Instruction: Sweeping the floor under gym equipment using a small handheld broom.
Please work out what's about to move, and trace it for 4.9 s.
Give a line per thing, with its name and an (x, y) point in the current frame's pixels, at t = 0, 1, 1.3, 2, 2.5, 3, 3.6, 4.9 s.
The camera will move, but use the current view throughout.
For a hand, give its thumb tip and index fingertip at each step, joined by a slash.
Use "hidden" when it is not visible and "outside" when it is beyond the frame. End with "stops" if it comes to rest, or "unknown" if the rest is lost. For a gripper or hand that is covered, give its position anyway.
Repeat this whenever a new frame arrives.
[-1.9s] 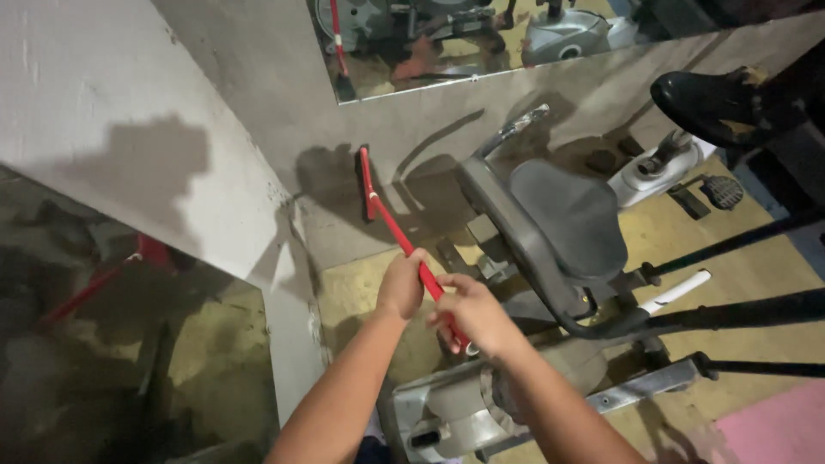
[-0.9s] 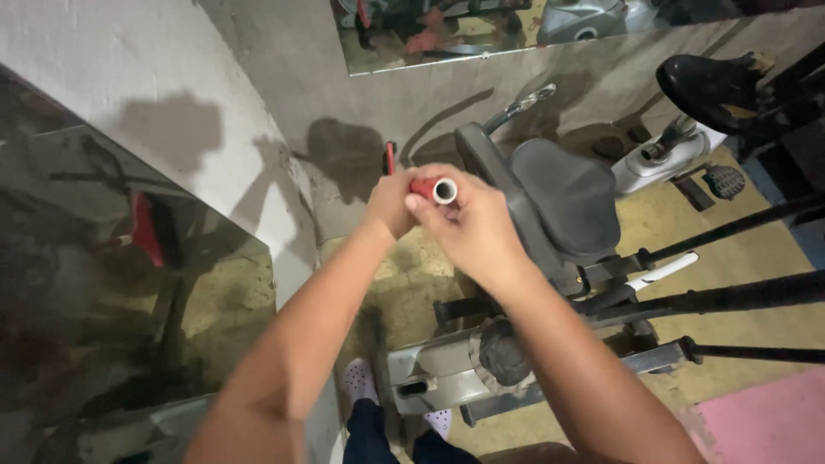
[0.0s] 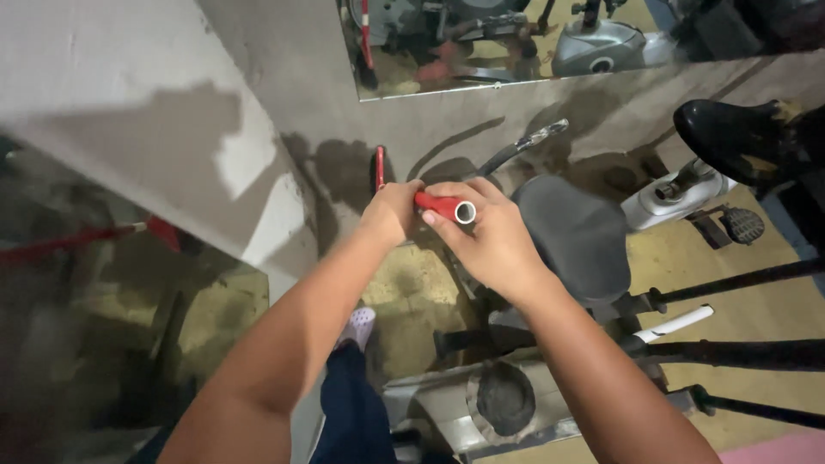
red long-handled broom: (421, 200) (418, 118) (429, 125) (472, 123) (501, 115) (518, 111) (492, 135) (554, 160)
left hand: (416, 211)/(427, 192) (411, 152)/(413, 161) (428, 150)/(425, 158) (459, 149)/(462, 150) (491, 145)/(492, 142) (509, 132)/(500, 139) (482, 157)/(478, 156) (546, 173)/(549, 179)
right hand: (425, 219)/(425, 192) (391, 87)/(402, 85) (422, 97)/(429, 89) (473, 94)/(484, 84) (505, 83)/(518, 73) (512, 91)/(523, 84) (488, 108)/(493, 125) (546, 150)/(549, 146)

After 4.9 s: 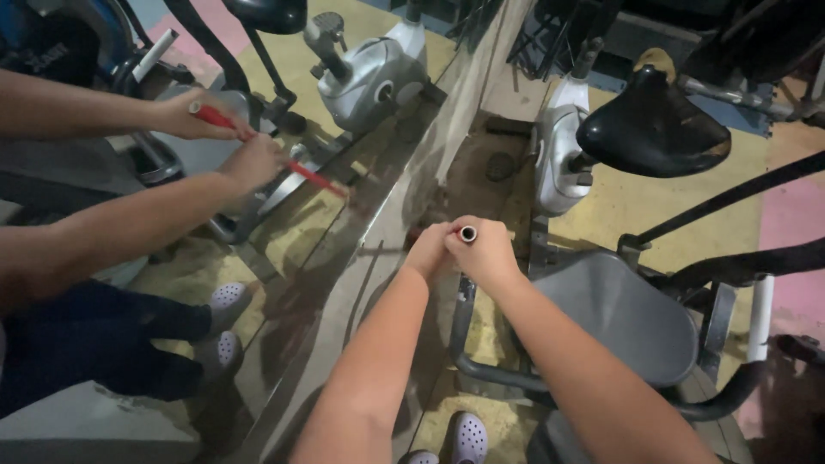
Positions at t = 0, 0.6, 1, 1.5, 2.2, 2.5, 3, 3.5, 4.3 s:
red long-handled broom: (456, 232) (453, 270) (481, 200) (470, 180) (498, 181) (517, 155) (544, 121) (534, 154) (541, 152)
left hand: (457, 241)/(462, 240) (457, 287)/(452, 284) (472, 221)/(475, 224) (474, 201)/(466, 198) (499, 191)/(494, 179) (510, 180)/(506, 174) (532, 154)/(533, 144) (527, 198)/(531, 176) (525, 178)/(522, 179)
right hand: (450, 242)/(446, 234) (461, 251)/(459, 252) (473, 203)/(473, 202) (470, 161)/(473, 149) (500, 151)/(522, 146) (508, 145)/(523, 147) (528, 116)/(552, 112) (519, 147)/(537, 153) (526, 147)/(550, 146)

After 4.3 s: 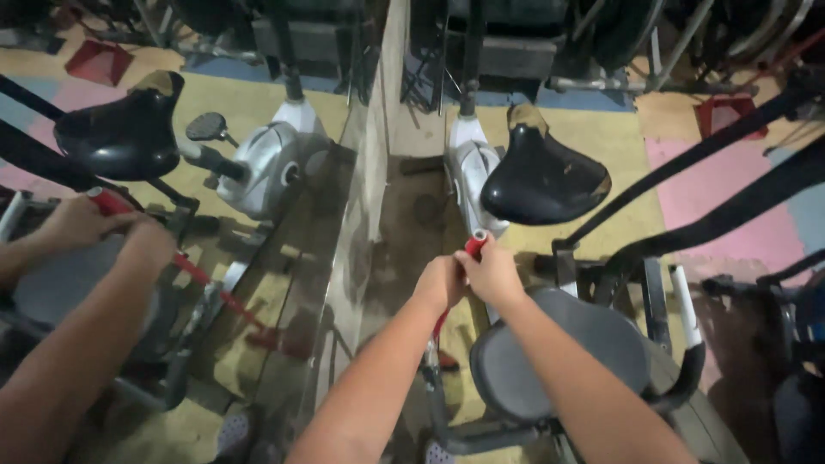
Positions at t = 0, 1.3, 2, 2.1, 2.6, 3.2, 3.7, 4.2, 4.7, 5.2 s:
red long-handled broom: (469, 253) (451, 171) (466, 178) (467, 177) (473, 202) (481, 198) (471, 192) (456, 187) (440, 209) (456, 201)
left hand: (463, 281)/(461, 280) (450, 189)/(459, 175) (456, 212)/(461, 197) (456, 206)/(463, 192) (471, 219)/(466, 219) (470, 212)/(472, 204) (458, 210)/(459, 214) (448, 201)/(447, 201) (433, 226)/(431, 235) (448, 215)/(455, 207)
right hand: (453, 256)/(475, 244) (438, 168)/(455, 168) (449, 180)/(470, 177) (449, 177)/(470, 175) (469, 190)/(485, 190) (470, 197)/(483, 194) (458, 194)/(474, 194) (443, 187)/(458, 185) (430, 201)/(447, 202) (445, 199)/(460, 197)

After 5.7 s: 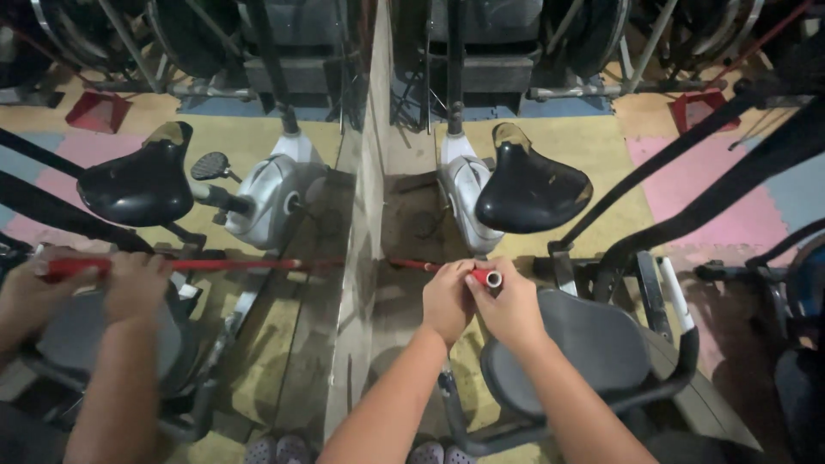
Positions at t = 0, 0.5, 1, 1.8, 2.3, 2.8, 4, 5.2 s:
red long-handled broom: (473, 275) (541, 276) (612, 273) (785, 324) outside outside outside outside
left hand: (477, 289)/(479, 268) (537, 287)/(542, 268) (588, 279)/(584, 270) (694, 309)/(693, 295) (782, 328)/(807, 318) outside outside outside
right hand: (467, 283)/(479, 269) (602, 263)/(615, 258) (693, 270)/(708, 261) outside outside unknown

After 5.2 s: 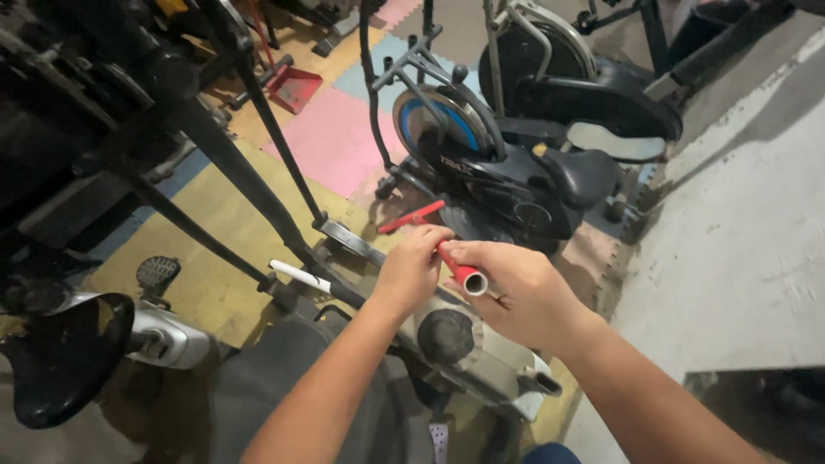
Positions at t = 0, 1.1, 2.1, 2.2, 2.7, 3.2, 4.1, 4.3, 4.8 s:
red long-handled broom: (446, 253) (418, 226) (404, 131) (406, 128) (410, 125) (407, 134) (398, 118) (395, 117) (366, 58)
left hand: (438, 256)/(454, 239) (417, 234)/(423, 226) (405, 156)/(403, 154) (400, 151)/(405, 153) (402, 149)/(410, 149) (401, 157)/(404, 156) (400, 136)/(403, 130) (393, 135)/(398, 131) (361, 85)/(366, 85)
right hand: (446, 283)/(452, 257) (423, 238)/(415, 216) (414, 131)/(414, 108) (417, 127)/(418, 106) (419, 127)/(421, 105) (418, 130)/(419, 108) (407, 116)/(403, 94) (404, 111)/(399, 89) (369, 44)/(373, 24)

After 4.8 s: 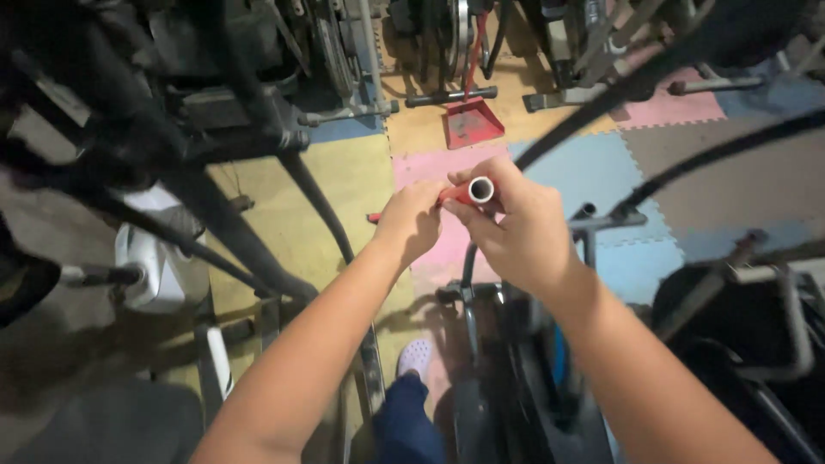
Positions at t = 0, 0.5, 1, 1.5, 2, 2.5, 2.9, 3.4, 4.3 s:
red long-handled broom: (449, 196) (443, 138) (405, 117) (392, 110) (405, 76) (390, 41) (384, 13) outside outside
left hand: (438, 204)/(444, 208) (428, 154)/(443, 157) (400, 127)/(420, 136) (406, 134)/(407, 147) (415, 107)/(405, 107) (402, 54)/(400, 69) (393, 29)/(394, 39) outside/(375, 1) outside
right hand: (445, 205)/(463, 185) (438, 131)/(444, 111) (389, 102)/(397, 92) (366, 88)/(375, 84) (383, 49)/(389, 49) (377, 11)/(375, 10) outside outside outside

